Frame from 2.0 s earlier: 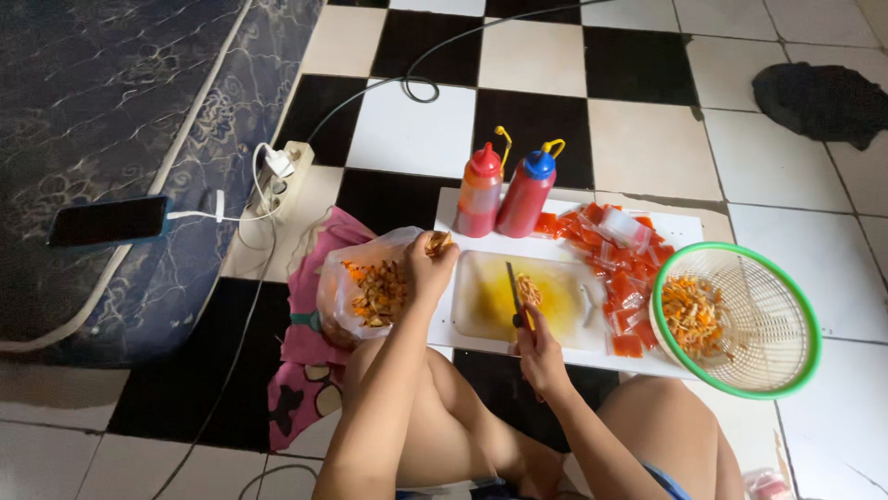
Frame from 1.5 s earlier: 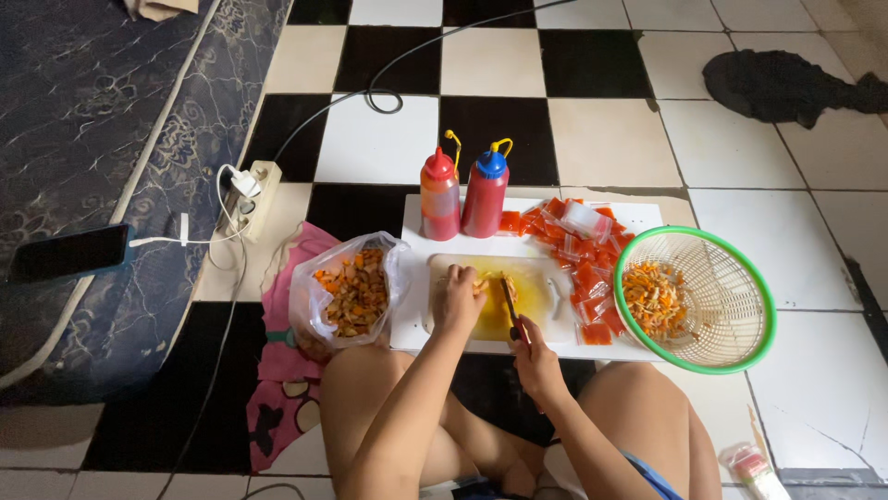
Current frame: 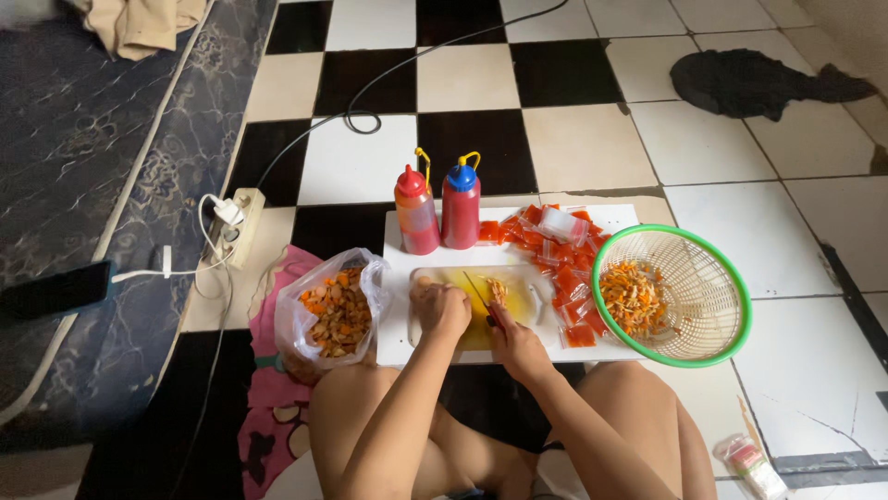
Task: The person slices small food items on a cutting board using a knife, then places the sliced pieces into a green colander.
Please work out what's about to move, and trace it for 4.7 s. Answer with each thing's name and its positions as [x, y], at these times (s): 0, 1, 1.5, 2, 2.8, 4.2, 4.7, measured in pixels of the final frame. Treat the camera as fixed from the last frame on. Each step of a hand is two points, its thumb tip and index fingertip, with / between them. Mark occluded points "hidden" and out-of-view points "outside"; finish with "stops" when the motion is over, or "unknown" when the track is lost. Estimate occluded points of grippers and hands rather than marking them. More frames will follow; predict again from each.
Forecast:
knife with red and black handle: [484, 303] [489, 300] [488, 299] [482, 292] [504, 291] [491, 207] hidden
right hand: [497, 332]/[494, 305] [495, 327]/[495, 300] [489, 322]/[495, 301] [483, 322]/[492, 300] [498, 314]/[503, 298] [487, 233]/[493, 219] [480, 231]/[484, 222]

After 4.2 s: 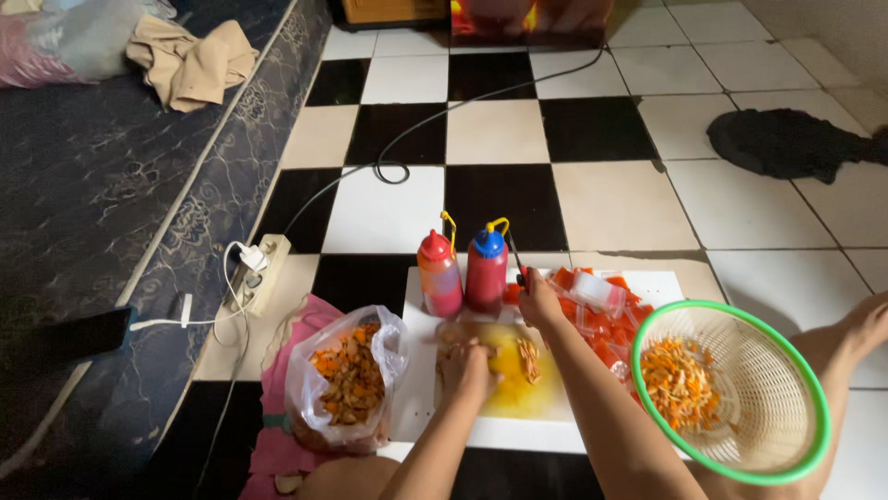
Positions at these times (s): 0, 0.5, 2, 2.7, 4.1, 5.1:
knife with red and black handle: [519, 267] hidden [537, 365] [515, 394] [498, 374] [500, 379]
left hand: [500, 376]/[496, 355] [498, 380]/[496, 356] [486, 371]/[480, 366] [489, 364]/[485, 365] [491, 368]/[488, 370] [482, 364]/[479, 363]
right hand: [514, 294]/[521, 279] [507, 291]/[511, 280] [546, 417]/[546, 364] [534, 428]/[519, 393] [521, 419]/[506, 381] [519, 419]/[505, 383]

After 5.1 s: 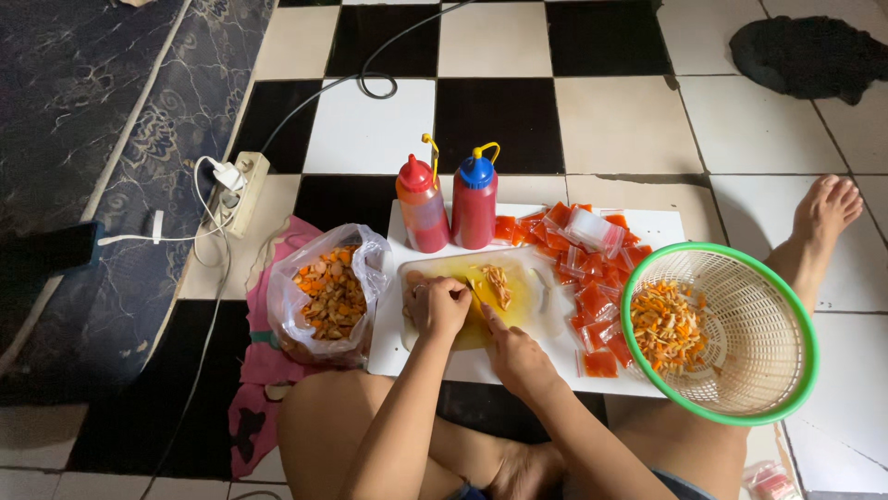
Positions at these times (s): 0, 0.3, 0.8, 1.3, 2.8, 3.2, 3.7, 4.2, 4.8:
knife with red and black handle: [481, 304] [496, 316] [476, 299] [487, 308] [507, 315] [478, 316] [500, 315] stops
left hand: [465, 289]/[462, 289] [465, 290]/[462, 291] [462, 287]/[461, 289] [462, 288]/[459, 287] [447, 281]/[451, 273] [455, 318]/[452, 307] [466, 287]/[462, 280] [455, 287]/[452, 288] [460, 293]/[458, 291]
right hand: [498, 341]/[487, 307] [513, 348]/[499, 316] [492, 339]/[482, 301] [507, 342]/[493, 314] [523, 354]/[509, 317] [500, 348]/[486, 316] [518, 349]/[508, 317] [498, 347]/[496, 319] [504, 351]/[498, 317]

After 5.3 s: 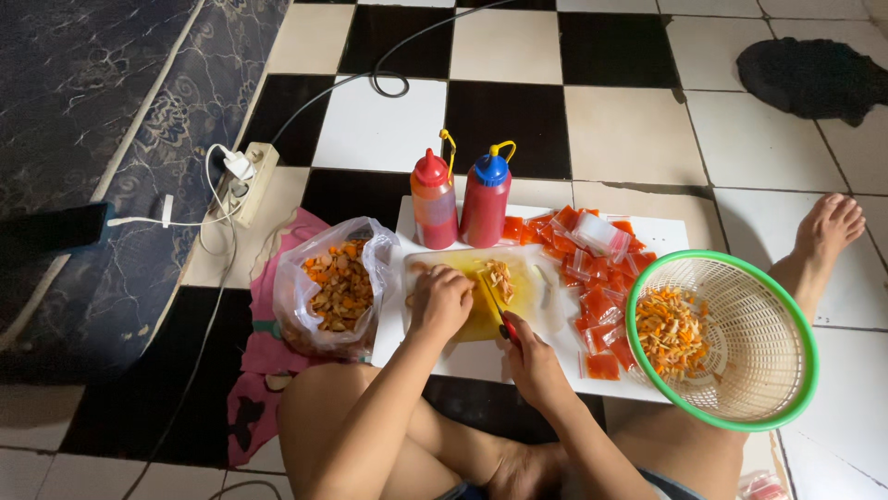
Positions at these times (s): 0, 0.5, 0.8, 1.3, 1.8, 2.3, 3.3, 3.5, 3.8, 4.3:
knife with red and black handle: [499, 311] [495, 310] [487, 307] [501, 314] [486, 310] [492, 310] [482, 305] [482, 307] [496, 307] [481, 309]
right hand: [513, 345]/[505, 311] [508, 340]/[499, 310] [500, 332]/[491, 307] [512, 347]/[502, 319] [498, 337]/[489, 310] [502, 334]/[492, 306] [494, 330]/[484, 306] [494, 335]/[487, 309] [508, 340]/[499, 312] [492, 335]/[487, 310]

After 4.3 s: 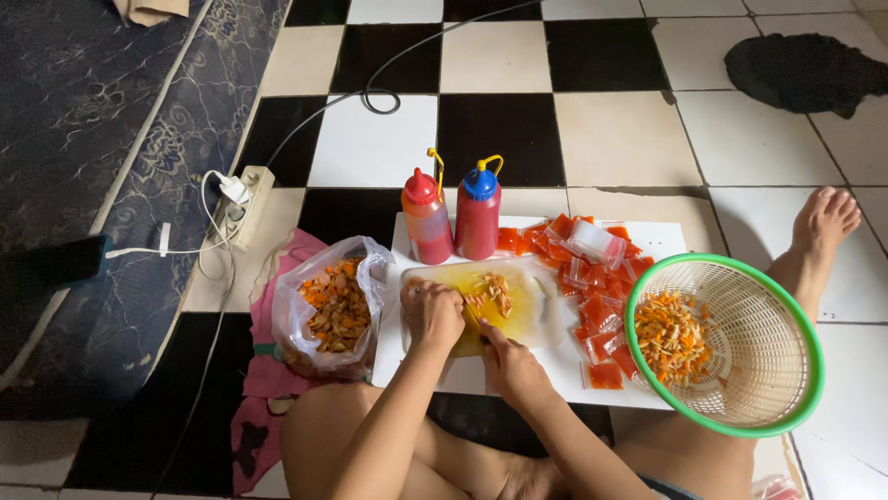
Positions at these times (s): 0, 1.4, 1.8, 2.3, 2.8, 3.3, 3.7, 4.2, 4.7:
knife with red and black handle: [477, 324] [483, 334] [483, 339] [481, 328] [507, 329] [493, 328] [496, 341] [497, 334] [489, 326]
left hand: [452, 310]/[459, 309] [459, 309]/[458, 308] [455, 310]/[458, 310] [459, 308]/[460, 308] [466, 301]/[471, 297] [463, 319]/[457, 315] [467, 324]/[463, 322] [458, 309]/[461, 310] [463, 301]/[472, 304]
right hand: [489, 350]/[483, 324] [500, 366]/[489, 340] [503, 368]/[491, 341] [499, 358]/[487, 334] [520, 363]/[513, 338] [503, 352]/[496, 329] [516, 366]/[506, 344] [511, 361]/[502, 336] [503, 353]/[492, 327]

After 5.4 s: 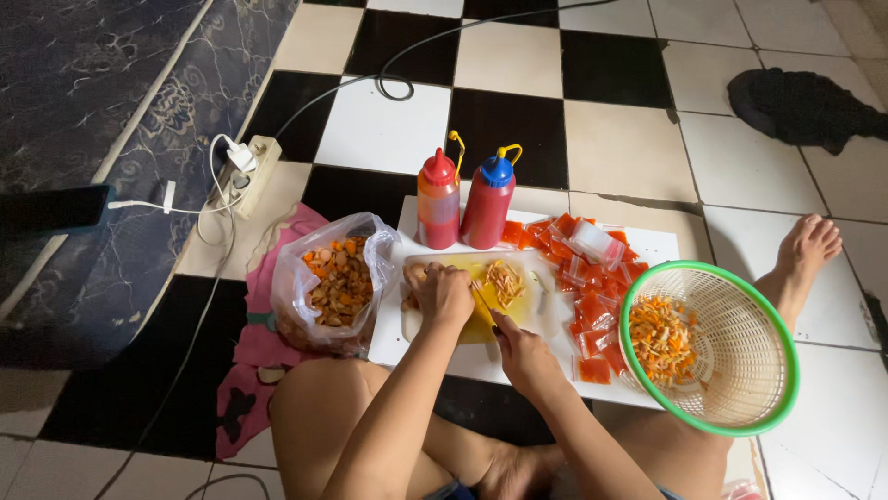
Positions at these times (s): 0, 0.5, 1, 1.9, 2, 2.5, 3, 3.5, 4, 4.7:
knife with red and black handle: [490, 308] [500, 319] [484, 308] [493, 325] [496, 321] [494, 326] [517, 300] [515, 311] [501, 305] [706, 337]
small pile of sliced food strips: [504, 281] [504, 281] [504, 281] [504, 281] [504, 281] [504, 281] [505, 274] [500, 282] [485, 276] [698, 298]
left hand: [464, 288]/[469, 290] [463, 292]/[465, 289] [465, 290]/[467, 292] [463, 288]/[465, 290] [463, 288]/[464, 289] [461, 290]/[462, 288] [502, 277]/[502, 265] [501, 296]/[500, 270] [484, 277]/[486, 263] [694, 297]/[694, 277]
right hand: [501, 338]/[493, 312] [512, 349]/[505, 323] [496, 337]/[487, 316] [505, 349]/[496, 327] [508, 350]/[499, 326] [511, 350]/[501, 326] [530, 332]/[525, 299] [523, 344]/[521, 311] [510, 333]/[507, 302] [704, 373]/[710, 336]

